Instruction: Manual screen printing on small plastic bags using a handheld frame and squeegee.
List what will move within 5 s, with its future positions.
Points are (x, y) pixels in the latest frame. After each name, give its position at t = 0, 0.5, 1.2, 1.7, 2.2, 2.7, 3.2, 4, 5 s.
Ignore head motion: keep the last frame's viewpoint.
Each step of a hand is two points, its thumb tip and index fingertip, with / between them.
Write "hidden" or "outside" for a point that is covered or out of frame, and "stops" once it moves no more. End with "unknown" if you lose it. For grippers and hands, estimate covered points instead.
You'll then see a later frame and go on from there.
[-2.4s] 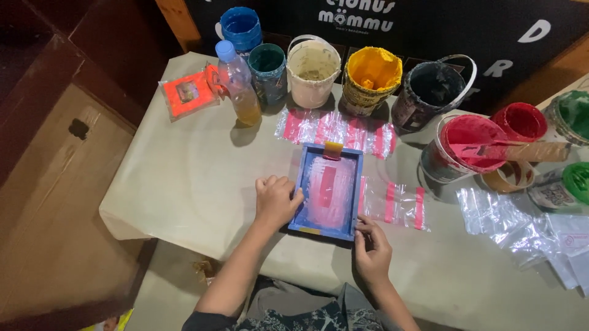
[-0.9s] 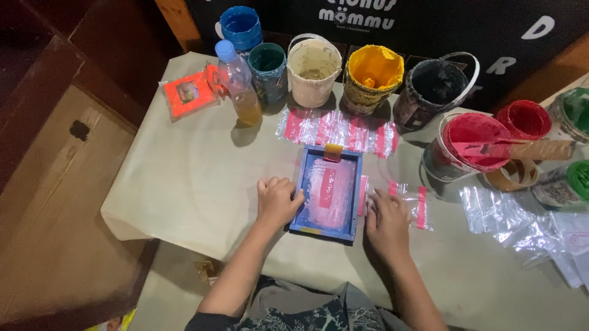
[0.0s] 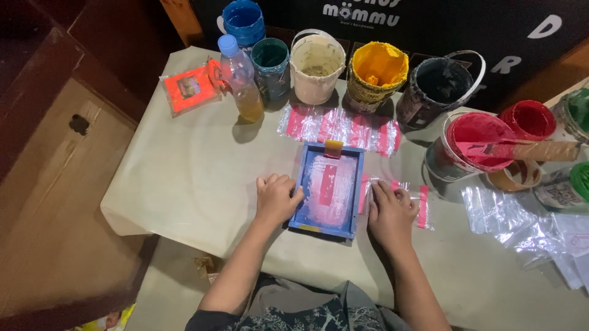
small yellow squeegee: (333, 149) (333, 149) (333, 149) (333, 149) (333, 151) (328, 189) (339, 169) (334, 186) (339, 170)
left hand: (302, 187)/(292, 195) (302, 187)/(293, 195) (302, 187)/(293, 195) (296, 185)/(292, 175) (299, 187)/(304, 172) stops
right hand: (373, 204)/(375, 186) (373, 203)/(374, 186) (375, 204)/(375, 186) (372, 190)/(371, 178) (334, 154)/(334, 146) (335, 200)/(331, 194) (345, 174)/(345, 172) (346, 193)/(335, 184) (349, 176)/(340, 171)

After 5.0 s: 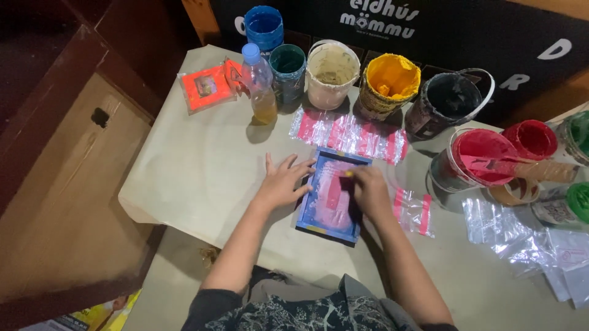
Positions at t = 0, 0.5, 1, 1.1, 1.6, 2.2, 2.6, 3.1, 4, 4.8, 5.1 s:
small yellow squeegee: (348, 175) (335, 205) (338, 194) (334, 200) (348, 191) (338, 213) (345, 186) (332, 221) (329, 224) (332, 213) (338, 207)
left hand: (311, 187)/(313, 174) (311, 213)/(314, 170) (310, 215)/(313, 175) (310, 213)/(313, 174) (308, 213)/(314, 174) (306, 233)/(312, 186) (306, 233)/(312, 180) (306, 233)/(311, 185) stops
right hand: (356, 180)/(348, 175) (342, 213)/(334, 203) (345, 199)/(338, 190) (341, 207)/(334, 199) (355, 198)/(350, 190) (349, 221)/(339, 210) (354, 191)/(346, 183) (342, 228)/(331, 218) (339, 232)/(326, 223) (342, 220)/(332, 210) (346, 214)/(337, 207)

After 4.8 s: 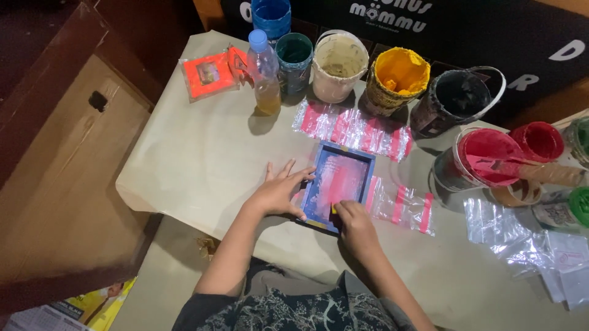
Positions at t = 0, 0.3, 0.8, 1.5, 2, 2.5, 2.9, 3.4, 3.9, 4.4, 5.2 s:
small yellow squeegee: (334, 209) (340, 203) (334, 220) (346, 180) (344, 196) (333, 188) (341, 205) (365, 178) (362, 177) (343, 169) (337, 198)
left hand: (308, 224)/(313, 180) (309, 224)/(313, 179) (313, 204)/(317, 171) (318, 166)/(326, 147) stops
right hand: (344, 216)/(334, 206) (348, 211)/(339, 203) (338, 226)/(334, 215) (351, 188)/(346, 178) (348, 200)/(344, 196) (343, 200)/(335, 187) (345, 210)/(341, 206) (370, 180)/(370, 179) (368, 180)/(368, 177) (349, 176)/(344, 168) (343, 204)/(338, 198)

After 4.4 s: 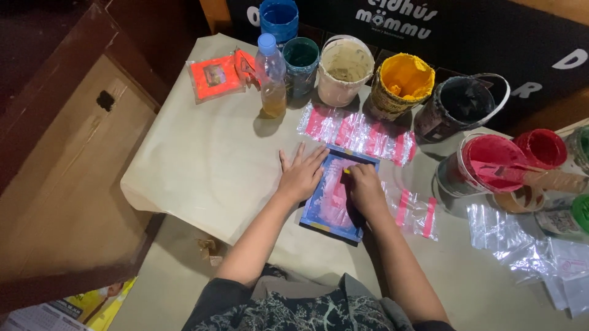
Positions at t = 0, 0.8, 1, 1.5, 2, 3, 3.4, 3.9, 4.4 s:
small yellow squeegee: (346, 172) (339, 200) (352, 171) (341, 196) (346, 191) (335, 195) (335, 173) (327, 212) (329, 175)
right hand: (352, 178)/(347, 170) (345, 206)/(341, 201) (356, 176)/(355, 172) (349, 208)/(344, 195) (350, 196)/(347, 191) (346, 204)/(338, 194) (342, 181)/(337, 174) (335, 216)/(329, 211) (336, 179)/(329, 176)

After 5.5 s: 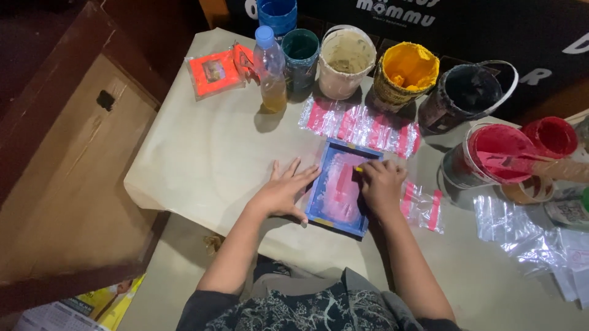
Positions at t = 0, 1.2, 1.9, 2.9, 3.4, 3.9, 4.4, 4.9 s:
small yellow squeegee: (358, 169) (351, 172) (356, 181) (359, 172) (343, 196) (352, 161) (334, 207) (344, 154)
left hand: (309, 226)/(321, 170) (321, 186)/(317, 177) (321, 177)/(322, 172) stops
right hand: (364, 176)/(361, 170) (359, 177)/(355, 173) (361, 186)/(360, 182) (364, 179)/(363, 174) (352, 206)/(346, 196) (355, 164)/(356, 163) (346, 216)/(337, 205) (349, 157)/(346, 153)

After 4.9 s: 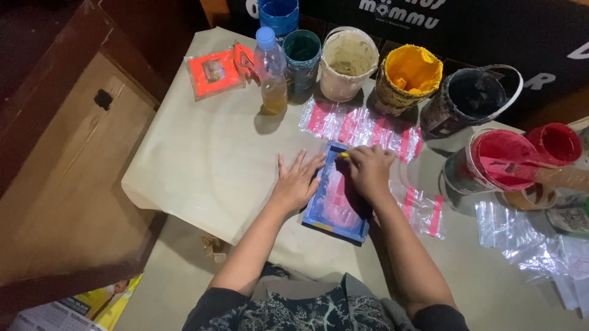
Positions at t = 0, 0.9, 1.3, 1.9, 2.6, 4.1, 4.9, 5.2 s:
small yellow squeegee: (344, 156) (356, 167) (339, 199) (363, 162) (352, 196) (362, 168) (352, 175) (348, 166)
left hand: (319, 178)/(325, 164) (319, 178)/(324, 165) (319, 178)/(324, 163) (319, 178)/(324, 163) (328, 161)/(330, 153) (329, 157)/(332, 144) stops
right hand: (348, 160)/(346, 155) (361, 172)/(361, 169) (349, 211)/(342, 199) (365, 168)/(365, 164) (355, 200)/(356, 197) (366, 172)/(367, 169) (357, 179)/(356, 175) (353, 171)/(351, 167)

